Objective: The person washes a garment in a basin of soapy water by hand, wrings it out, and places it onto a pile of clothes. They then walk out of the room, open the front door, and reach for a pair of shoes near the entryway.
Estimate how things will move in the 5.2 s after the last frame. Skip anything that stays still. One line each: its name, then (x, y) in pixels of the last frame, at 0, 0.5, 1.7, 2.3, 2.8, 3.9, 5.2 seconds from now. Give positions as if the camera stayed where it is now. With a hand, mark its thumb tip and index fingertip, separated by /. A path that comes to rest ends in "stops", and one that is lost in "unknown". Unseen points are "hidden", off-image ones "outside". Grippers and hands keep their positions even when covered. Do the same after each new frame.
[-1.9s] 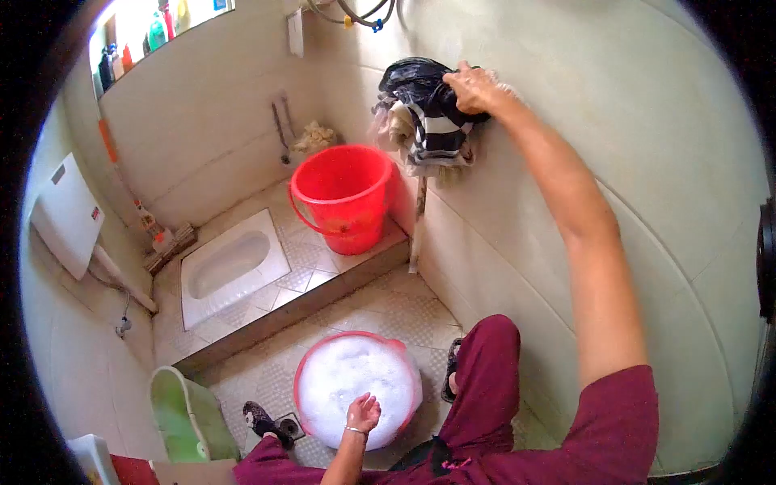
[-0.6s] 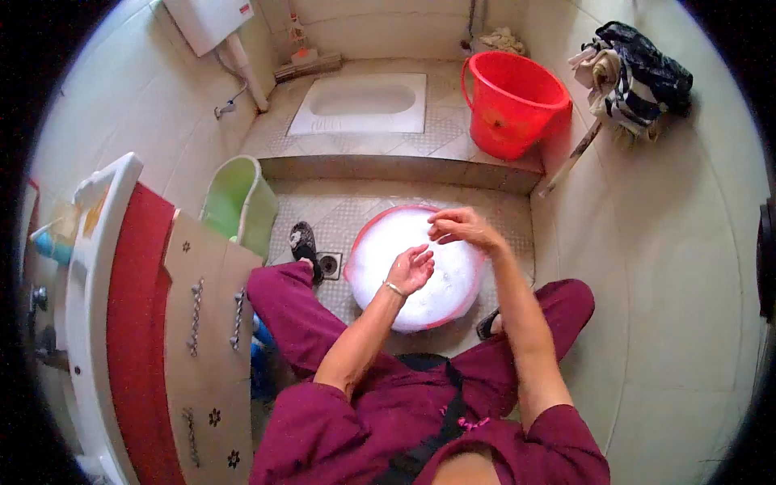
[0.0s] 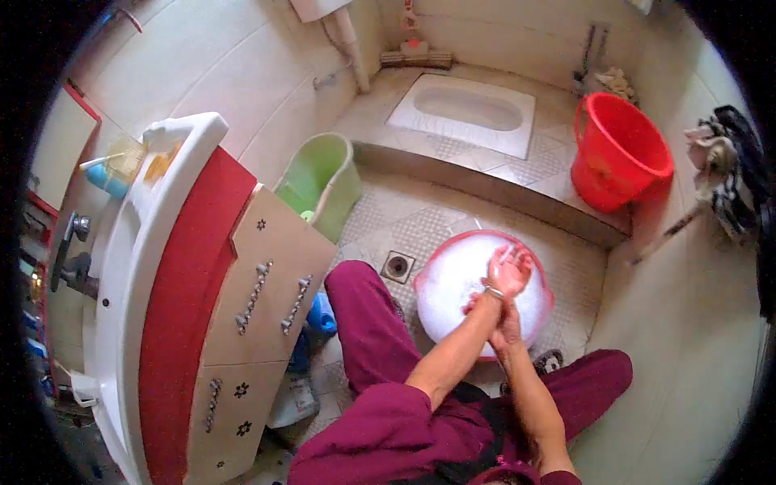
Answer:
left hand: (504, 246)/(518, 245) (503, 295)/(503, 282) (623, 235)/(641, 218) (529, 127)/(523, 109) (421, 165)/(436, 181) (596, 402)/(592, 399) unknown
right hand: (518, 289)/(482, 286) (517, 277)/(514, 280) (550, 196)/(541, 198) (695, 284)/(686, 283) (673, 440)/(666, 434) unknown

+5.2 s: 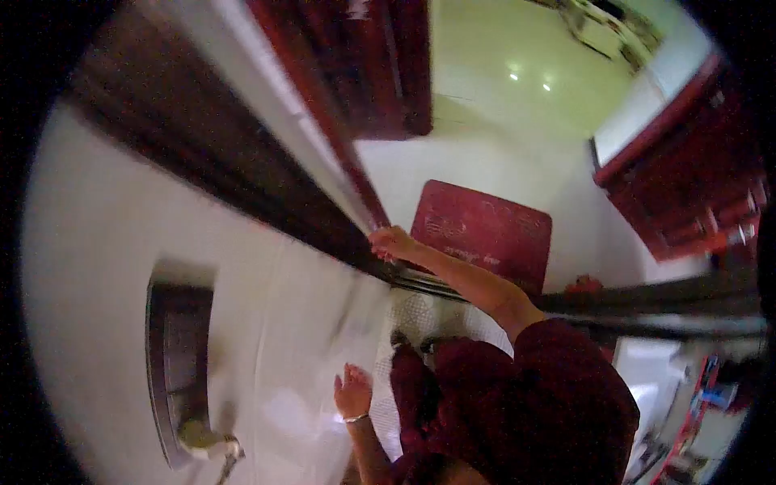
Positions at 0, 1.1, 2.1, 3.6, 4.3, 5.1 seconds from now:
left hand: (334, 377)/(345, 365) (435, 147)/(445, 149) (517, 63)/(518, 63) (573, 35)/(574, 36) (630, 66)/(630, 68) (689, 102)/(688, 103)
right hand: (375, 245)/(370, 240) (533, 233)/(531, 232) (607, 146)/(607, 147) (636, 79)/(636, 80) (675, 113)/(675, 114) (699, 138)/(698, 139)

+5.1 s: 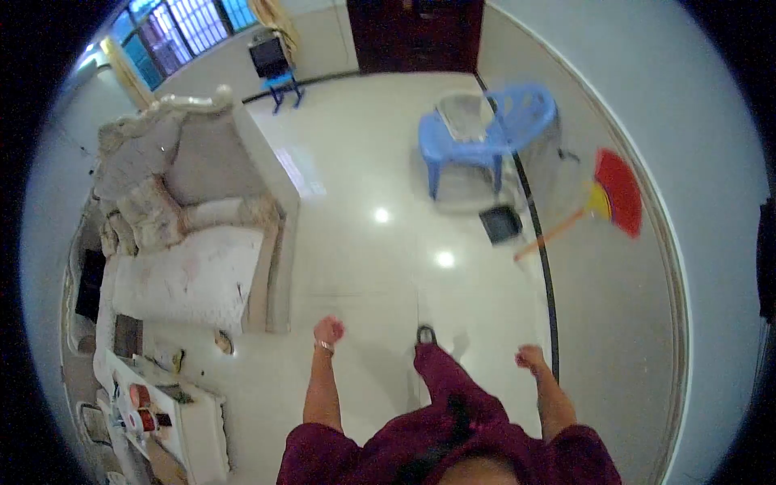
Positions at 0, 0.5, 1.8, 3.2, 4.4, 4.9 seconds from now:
dark red door leaf with brass handle: (446, 34) (446, 34) (446, 34) outside outside outside
left hand: (330, 318)/(333, 319) (294, 291)/(300, 294) (348, 54)/(350, 54) outside outside (405, 13)/(407, 12)
right hand: (520, 351)/(517, 349) (453, 185)/(453, 186) (429, 46)/(430, 47) outside outside (448, 17)/(450, 20)

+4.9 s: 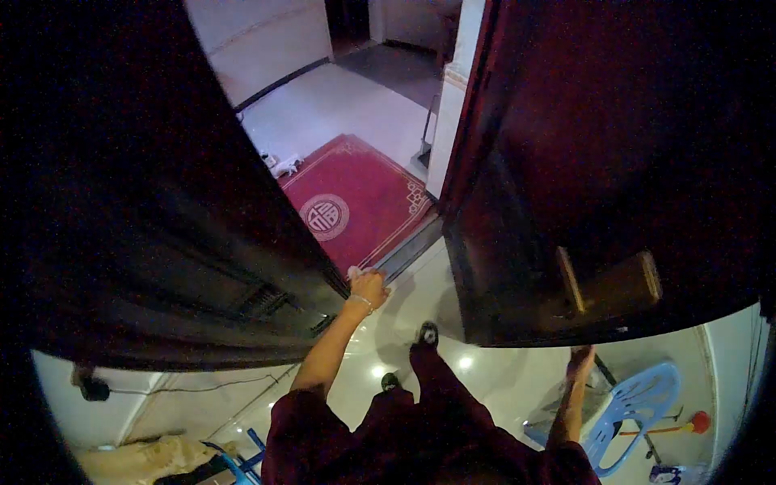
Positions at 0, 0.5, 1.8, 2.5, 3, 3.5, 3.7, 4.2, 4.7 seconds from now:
dark red door leaf with brass handle: (600, 200) (572, 178) (534, 119) (534, 119) hidden hidden hidden hidden hidden
left hand: (386, 290)/(383, 274) (390, 225)/(384, 224) (287, 152)/(289, 155) (289, 124)/(291, 131) (272, 131)/(275, 134) (284, 151)/(287, 148) (289, 155)/(292, 149) (290, 161)/(294, 161) (291, 151)/(288, 157)
right hand: (592, 342)/(585, 334) (613, 313)/(607, 312) (418, 139)/(417, 144) (380, 84)/(383, 86) (332, 88)/(332, 90) (320, 96)/(321, 98) (325, 101)/(326, 103) (290, 128)/(292, 129) (270, 156)/(267, 158)

